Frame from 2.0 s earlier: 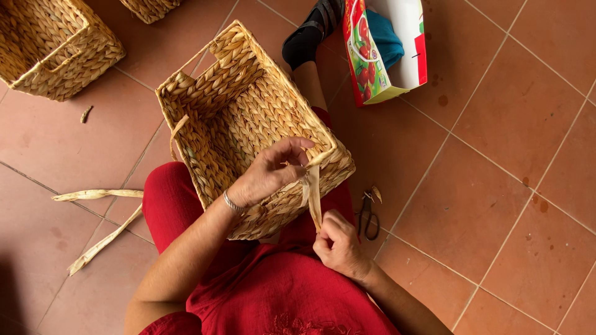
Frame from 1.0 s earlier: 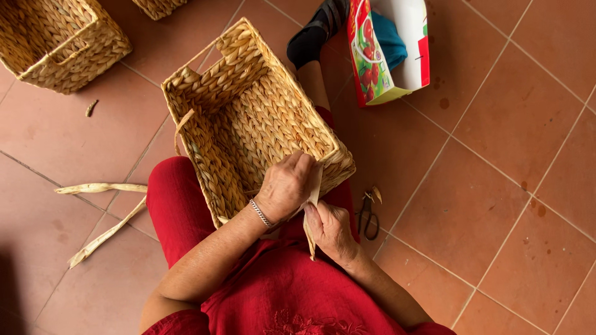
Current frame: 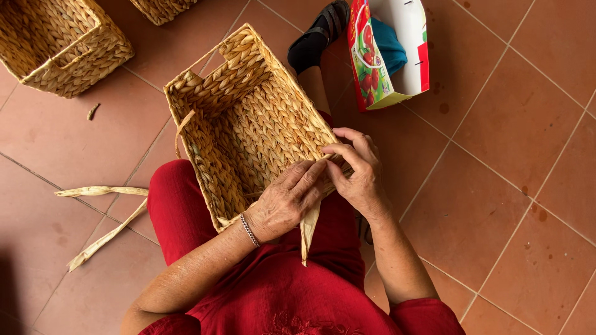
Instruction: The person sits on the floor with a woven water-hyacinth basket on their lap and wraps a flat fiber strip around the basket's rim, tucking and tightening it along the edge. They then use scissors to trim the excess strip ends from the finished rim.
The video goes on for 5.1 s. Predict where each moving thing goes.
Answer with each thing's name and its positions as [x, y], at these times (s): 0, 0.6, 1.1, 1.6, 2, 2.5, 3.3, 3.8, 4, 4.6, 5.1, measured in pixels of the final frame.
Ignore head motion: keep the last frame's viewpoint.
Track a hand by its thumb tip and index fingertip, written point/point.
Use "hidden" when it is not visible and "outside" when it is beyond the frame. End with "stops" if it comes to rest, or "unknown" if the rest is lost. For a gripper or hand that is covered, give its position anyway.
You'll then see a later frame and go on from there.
flat pale fiber strip: [310, 212] [293, 146] [301, 155] [298, 155] [295, 152] [296, 153] [298, 154] [320, 192] [320, 194] [311, 195] [321, 190]
left hand: [311, 200]/[326, 178] [294, 146]/[276, 123] [289, 162]/[289, 144] [283, 146]/[281, 139] [286, 151]/[294, 143] [300, 165]/[300, 147] [304, 167]/[308, 153] [306, 172]/[313, 166] [301, 179]/[310, 160] [296, 186]/[299, 171] [309, 193]/[311, 175]
right hand: [326, 161]/[327, 148] [320, 160]/[326, 153] [301, 183]/[317, 181] [310, 180]/[319, 183] [316, 168]/[343, 139] [316, 172]/[346, 145] [315, 172]/[323, 169] [336, 219]/[338, 217] [332, 205]/[333, 193] [303, 206]/[311, 214] [324, 206]/[332, 217]

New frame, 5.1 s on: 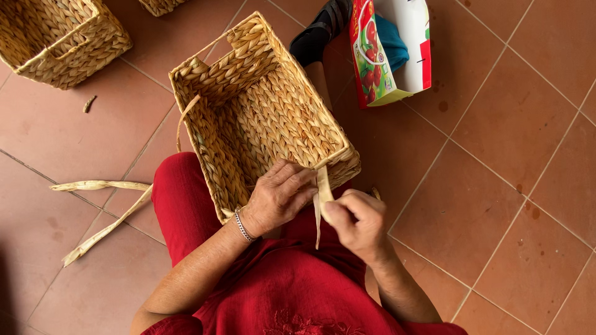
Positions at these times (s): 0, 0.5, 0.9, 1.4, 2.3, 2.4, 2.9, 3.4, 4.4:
flat pale fiber strip: [324, 186] [296, 169] [298, 161] [300, 163] [302, 187] [304, 187] [305, 191] [303, 194] [305, 172]
left hand: [311, 189]/[314, 171] [296, 166]/[299, 158] [287, 153]/[289, 145] [274, 159]/[288, 127] [297, 183]/[299, 163] [293, 183]/[297, 160] [296, 185]/[304, 162] [296, 186]/[302, 173] [300, 175]/[304, 174]
right hand: [327, 202]/[334, 213] [302, 188]/[310, 188] [330, 183]/[338, 190] [312, 181]/[323, 176] [302, 201]/[304, 210] [304, 202]/[307, 210] [306, 209]/[309, 220] [313, 204]/[312, 206] [324, 180]/[338, 165]

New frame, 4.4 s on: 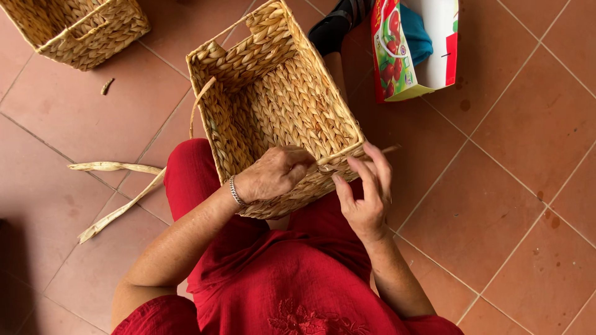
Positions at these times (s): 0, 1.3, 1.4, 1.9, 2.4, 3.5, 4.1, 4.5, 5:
flat pale fiber strip: [317, 166] [319, 182] [318, 184] [323, 178] [319, 170] [344, 153] [341, 152] [345, 149] [340, 162]
left hand: [311, 168]/[316, 167] [311, 169]/[315, 167] [315, 172]/[314, 170] [321, 167]/[323, 161] [322, 157]/[331, 159] [343, 145]/[342, 144] [336, 147]/[337, 151] [339, 155]/[339, 153] [332, 165]/[333, 148]
right hand: [336, 175]/[351, 160] [326, 187]/[324, 194] [327, 198]/[328, 190] [336, 173]/[336, 167] [335, 167]/[337, 162] [349, 159]/[364, 134] [343, 153]/[357, 142] [346, 155]/[360, 139] [352, 172]/[358, 174]

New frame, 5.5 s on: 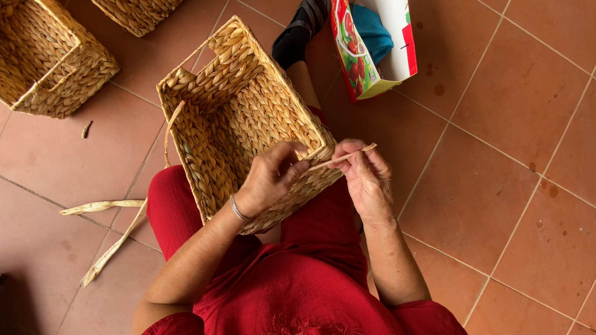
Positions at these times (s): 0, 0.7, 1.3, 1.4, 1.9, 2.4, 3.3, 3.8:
flat pale fiber strip: [337, 159] [315, 159] [316, 162] [315, 162] [319, 157] [315, 154] [310, 155] [311, 144]
left hand: [304, 166]/[305, 153] [309, 164]/[310, 159] [309, 161]/[317, 159] [310, 162]/[319, 158] [309, 144]/[313, 147] [295, 109]/[299, 115] [294, 174]/[292, 160] [285, 185]/[292, 155]
right hand: [356, 156]/[350, 149] [316, 161]/[324, 160] [320, 160]/[328, 158] [319, 160]/[327, 158] [329, 156]/[335, 146] [316, 162]/[331, 143] [311, 171]/[326, 136] [295, 174]/[322, 137]

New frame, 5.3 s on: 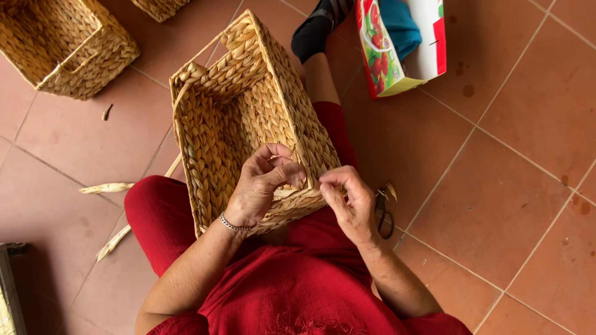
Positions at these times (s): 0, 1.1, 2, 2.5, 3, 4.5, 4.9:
flat pale fiber strip: [305, 179] [309, 186] [329, 176] [322, 178] [315, 188] [318, 183] [318, 182]
left hand: [290, 165]/[290, 159] [303, 186]/[301, 190] [301, 187]/[302, 177] [310, 194]/[303, 188] [301, 193]/[309, 186] [307, 184]/[316, 183] [312, 184]/[318, 180]
right hand: [323, 186]/[325, 178] [317, 184]/[316, 178] [342, 165]/[339, 170] [347, 144]/[340, 152] [327, 195]/[328, 194] [317, 187]/[324, 177] [320, 184]/[322, 173]

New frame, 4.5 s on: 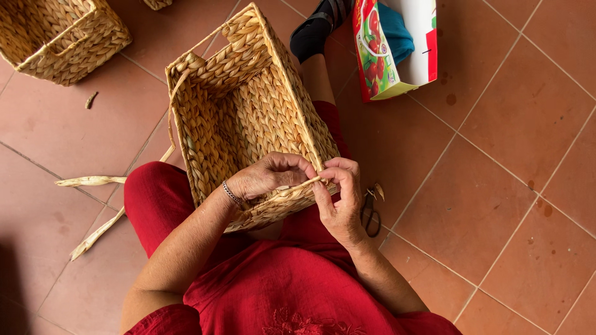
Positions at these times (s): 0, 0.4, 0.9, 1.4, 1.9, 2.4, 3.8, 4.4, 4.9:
woven water-hyacinth basket: [251, 119] [251, 119] [251, 119] [250, 122] [251, 124] [252, 121] [186, 88] [189, 117] [189, 117]
short thin fiber offcut: hidden hidden hidden [246, 190] [246, 190] [246, 190] [246, 190] [222, 103] [228, 86]
left hand: [305, 179]/[313, 179] [310, 179]/[315, 176] [288, 180]/[294, 184] [308, 188]/[305, 183] [196, 172]/[177, 160] [195, 172]/[172, 142] [247, 125]/[230, 110] [248, 141]/[236, 140] [261, 127]/[261, 130]
right hand: [316, 183]/[323, 173] [318, 180]/[322, 169] [318, 185]/[324, 163] [320, 178]/[330, 157] [321, 181]/[335, 133] [327, 132]/[327, 104] [297, 155]/[292, 150] [296, 147]/[293, 145] [294, 139]/[290, 137]

